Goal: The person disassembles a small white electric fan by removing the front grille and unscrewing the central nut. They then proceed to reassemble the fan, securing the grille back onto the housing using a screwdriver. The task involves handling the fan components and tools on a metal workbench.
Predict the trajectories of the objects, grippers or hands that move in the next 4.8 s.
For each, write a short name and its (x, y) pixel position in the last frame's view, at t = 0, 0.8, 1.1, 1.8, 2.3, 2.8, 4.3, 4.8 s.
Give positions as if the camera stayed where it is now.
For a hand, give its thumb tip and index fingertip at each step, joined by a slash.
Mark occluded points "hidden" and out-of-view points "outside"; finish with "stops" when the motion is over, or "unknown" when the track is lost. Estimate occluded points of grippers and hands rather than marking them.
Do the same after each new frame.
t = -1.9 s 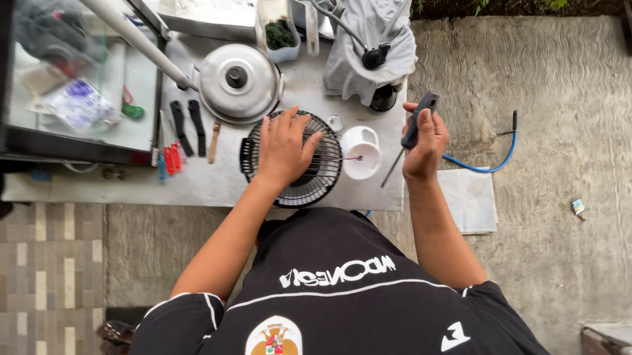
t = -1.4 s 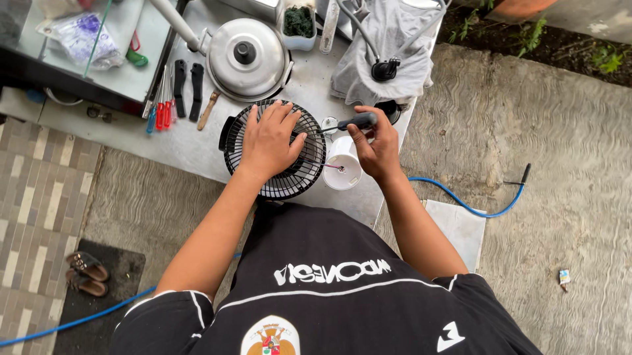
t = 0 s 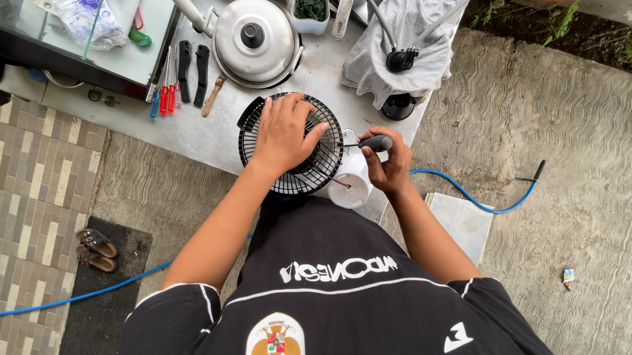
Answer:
screwdriver with dark gray handle: (371, 144) (349, 150) (346, 149) (350, 144) (349, 147) (348, 147) (358, 148) (361, 143)
small white fan with black grille: (295, 146) (292, 146) (293, 146) (296, 149) (297, 152) (297, 154) (301, 159) (302, 157)
left hand: (326, 129)/(310, 107) (327, 138)/(334, 130) (337, 153)/(341, 143) (343, 152)/(346, 137) (345, 155)/(344, 138) (347, 157)/(346, 140) (356, 155)/(356, 138) (356, 154)/(357, 139)
right hand: (363, 144)/(373, 129) (336, 158)/(348, 138) (338, 164)/(341, 139) (347, 158)/(343, 136) (346, 153)/(347, 137) (347, 149)/(346, 138) (355, 157)/(358, 134) (354, 148)/(366, 133)

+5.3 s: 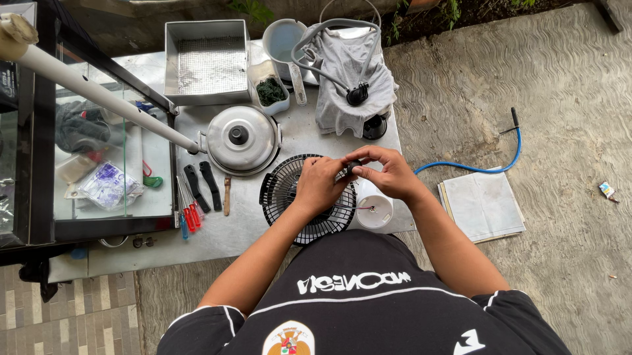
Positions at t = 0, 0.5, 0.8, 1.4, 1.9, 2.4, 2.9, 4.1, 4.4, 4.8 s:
right hand: (352, 172)/(347, 159) (352, 171)/(354, 152) (356, 170)/(352, 154) (353, 171)/(350, 154) (354, 178)/(353, 152) (352, 174)/(352, 154) (352, 178)/(354, 157) (353, 177)/(353, 152) (352, 176)/(354, 154) (360, 168)/(358, 144)

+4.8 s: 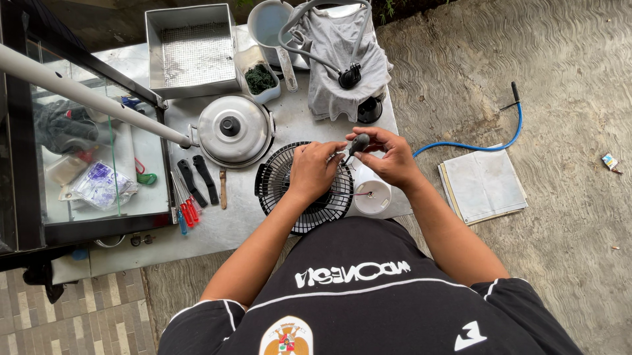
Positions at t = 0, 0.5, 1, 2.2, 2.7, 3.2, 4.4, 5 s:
screwdriver with dark gray handle: (357, 145) (387, 129) (390, 127) (303, 148) (248, 148) (163, 128) (282, 119) (379, 108)
small white fan with black grille: (309, 188) (311, 187) (311, 188) (296, 178) (296, 178) (296, 178) (296, 178) (309, 168)
left hand: (342, 156)/(345, 146) (348, 166)/(345, 145) (346, 157)/(342, 156) (273, 205)/(270, 201) (200, 215)/(192, 216) (18, 208)/outside (176, 174)/(165, 161) (283, 124)/(277, 129)
right hand: (357, 154)/(354, 130) (399, 129)/(404, 106) (408, 125)/(411, 102) (310, 145)/(300, 117) (251, 140)/(251, 126) (168, 116)/(169, 103) (297, 112)/(297, 103) (388, 100)/(392, 94)

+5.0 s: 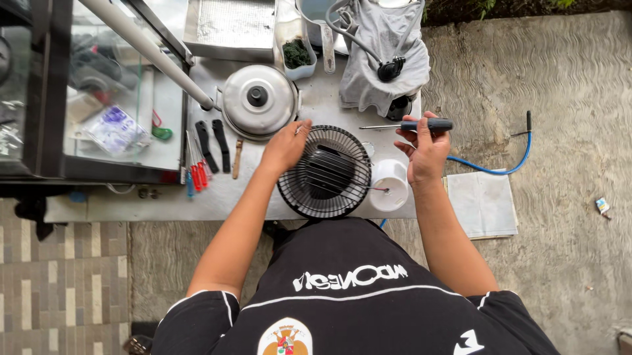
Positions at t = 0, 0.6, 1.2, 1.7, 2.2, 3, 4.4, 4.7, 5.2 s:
screwdriver with dark gray handle: (411, 125) (388, 123) (404, 110) (385, 118) (366, 122) (346, 116) (331, 116) stops
left hand: (310, 124)/(300, 126) (302, 132)/(299, 134) (320, 134)/(311, 123) (327, 135)/(315, 123) (328, 135)/(315, 124) (317, 131)/(311, 132) (333, 128)/(330, 120) stops
right hand: (423, 120)/(427, 114) (395, 113)/(394, 105) (414, 99)/(413, 87) (377, 123)/(389, 104) (355, 130)/(361, 107) (342, 127)/(336, 108) (334, 123)/(327, 107) (335, 118)/(328, 108) (333, 123)/(325, 107)

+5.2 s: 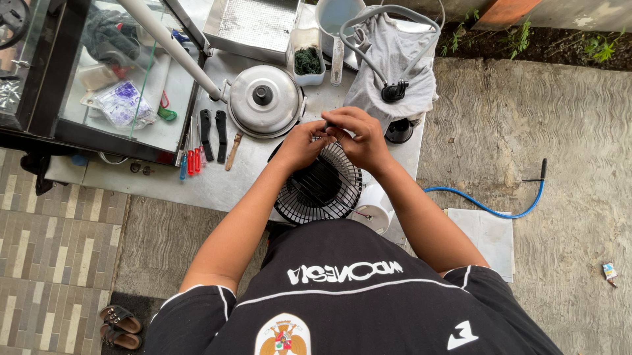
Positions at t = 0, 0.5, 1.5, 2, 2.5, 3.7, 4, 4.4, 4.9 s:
right hand: (331, 131)/(325, 114) (332, 128)/(323, 113) (338, 128)/(332, 106) (334, 129)/(343, 113) (332, 129)/(336, 107) (328, 132)/(335, 109) (326, 132)/(332, 109) stops

